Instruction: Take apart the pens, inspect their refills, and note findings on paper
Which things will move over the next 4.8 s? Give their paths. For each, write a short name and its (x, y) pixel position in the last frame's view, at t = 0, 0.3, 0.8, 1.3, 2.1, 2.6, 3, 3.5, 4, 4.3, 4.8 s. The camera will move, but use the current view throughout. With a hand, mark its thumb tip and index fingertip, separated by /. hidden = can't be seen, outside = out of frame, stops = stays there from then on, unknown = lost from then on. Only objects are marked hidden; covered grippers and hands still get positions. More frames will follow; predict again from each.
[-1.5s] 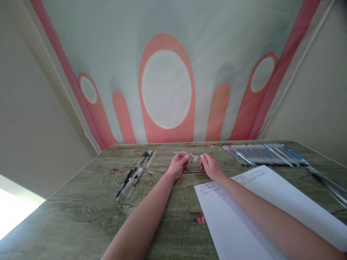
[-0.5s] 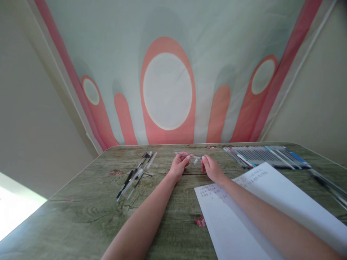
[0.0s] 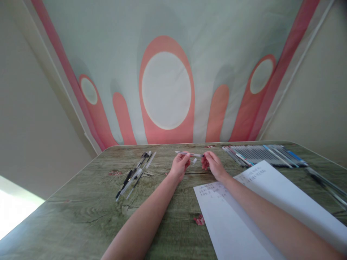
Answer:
clear pen with black end: (189, 154) (204, 159) (224, 143) (243, 171) (237, 173) (236, 174) (236, 174) (236, 174) (239, 168) (225, 158) (218, 157)
left hand: (189, 155)/(188, 154) (203, 160)/(204, 162) (223, 196)/(231, 196) (222, 193)/(229, 194) (218, 190)/(223, 190) (217, 189)/(221, 188) (218, 188)/(221, 188) (218, 189)/(221, 188) (217, 188)/(220, 188) (216, 188)/(220, 188) (188, 162)/(189, 161)
right hand: (205, 155)/(203, 158) (203, 156)/(198, 147) (220, 140)/(215, 141) (226, 171)/(228, 174) (226, 176)/(230, 180) (227, 176)/(231, 180) (227, 176)/(231, 180) (227, 177)/(231, 180) (228, 171)/(231, 174) (219, 157)/(217, 159) (215, 153)/(210, 155)

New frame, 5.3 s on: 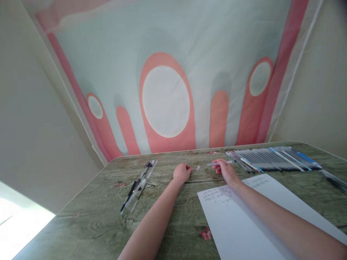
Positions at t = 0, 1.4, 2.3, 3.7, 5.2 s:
clear pen with black end: (221, 163) (208, 179) stops
left hand: (192, 170)/(190, 171) (190, 166)/(187, 163) stops
right hand: (218, 161)/(214, 163) (206, 181)/(198, 173) stops

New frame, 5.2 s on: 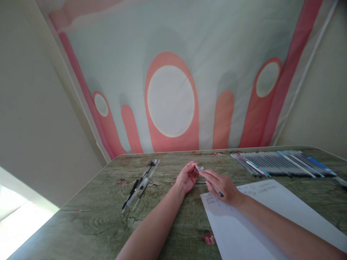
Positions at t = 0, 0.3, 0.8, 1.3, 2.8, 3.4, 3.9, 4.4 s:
clear pen with black end: (211, 182) (211, 182) (211, 183) (212, 182) (216, 173) (208, 179) stops
clear pen cap: (198, 168) (199, 168) (199, 168) (199, 168) (207, 162) (195, 167) stops
left hand: (194, 165)/(193, 163) (193, 165)/(193, 164) (194, 166)/(192, 163) (196, 165)/(195, 164) (204, 178)/(205, 178) (190, 164)/(189, 162) (191, 164)/(192, 163) (193, 164)/(195, 163)
right hand: (210, 184)/(200, 174) (210, 184)/(200, 174) (210, 184)/(200, 174) (210, 183)/(201, 173) (213, 174)/(209, 169) (210, 184)/(201, 176) stops

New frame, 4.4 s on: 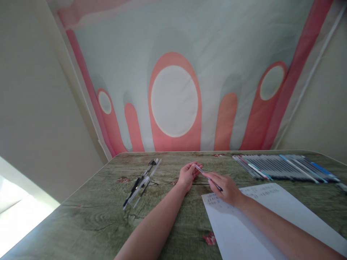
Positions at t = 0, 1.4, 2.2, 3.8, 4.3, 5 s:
clear pen with black end: (209, 178) (210, 180) (244, 147) hidden hidden hidden
clear pen cap: (196, 166) (198, 166) (238, 135) hidden hidden hidden
left hand: (195, 164)/(197, 164) (196, 165)/(198, 162) (223, 192)/(225, 188) (222, 192)/(224, 188) (223, 197)/(223, 191) (209, 185)/(209, 181)
right hand: (212, 183)/(203, 174) (212, 185)/(202, 174) (248, 155)/(240, 148) unknown

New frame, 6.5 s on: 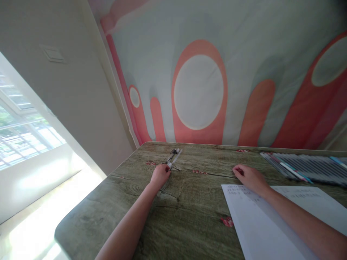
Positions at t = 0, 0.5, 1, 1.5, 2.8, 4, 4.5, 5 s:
thin black pen refill: hidden hidden (173, 162) (222, 164) (224, 164) (219, 169) (220, 166) hidden
clear pen barrel: hidden hidden hidden (162, 172) (178, 158) (198, 157) (202, 159) (207, 162)
left hand: (169, 172)/(170, 171) (168, 173)/(170, 171) (171, 168)/(172, 165) (223, 161)/(221, 162) (177, 166)/(178, 162) (202, 158)/(200, 158) (208, 161)/(206, 161) (210, 162)/(210, 162)
right hand: (235, 171)/(234, 172) (236, 172)/(234, 173) (235, 172)/(234, 172) (230, 175)/(227, 175) (229, 174)/(226, 173) (228, 176)/(224, 175) (230, 172)/(226, 169) (235, 167)/(227, 165)

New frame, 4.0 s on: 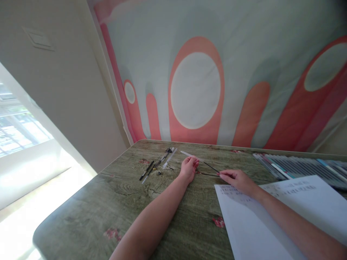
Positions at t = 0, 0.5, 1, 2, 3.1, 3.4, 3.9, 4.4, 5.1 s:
clear pen barrel: (192, 157) (196, 158) (201, 161) (210, 168) (228, 162) (230, 162) (230, 162) (232, 160) (235, 158)
small black pen end piece: hidden hidden hidden hidden hidden hidden hidden (187, 170) (225, 168)
left hand: (196, 157)/(194, 157) (202, 161)/(200, 161) (204, 161)/(204, 162) (215, 169)/(217, 171) (172, 172)/(173, 172) (160, 175)/(162, 173) (157, 175)/(161, 171) (187, 174)/(188, 174) (226, 172)/(225, 173)
right hand: (222, 176)/(217, 175) (223, 172)/(219, 169) (228, 167)/(221, 165) (222, 175)/(218, 169) (230, 167)/(228, 164) (231, 167)/(227, 163) (231, 167)/(228, 163) (231, 164)/(229, 162) (231, 163)/(230, 164)

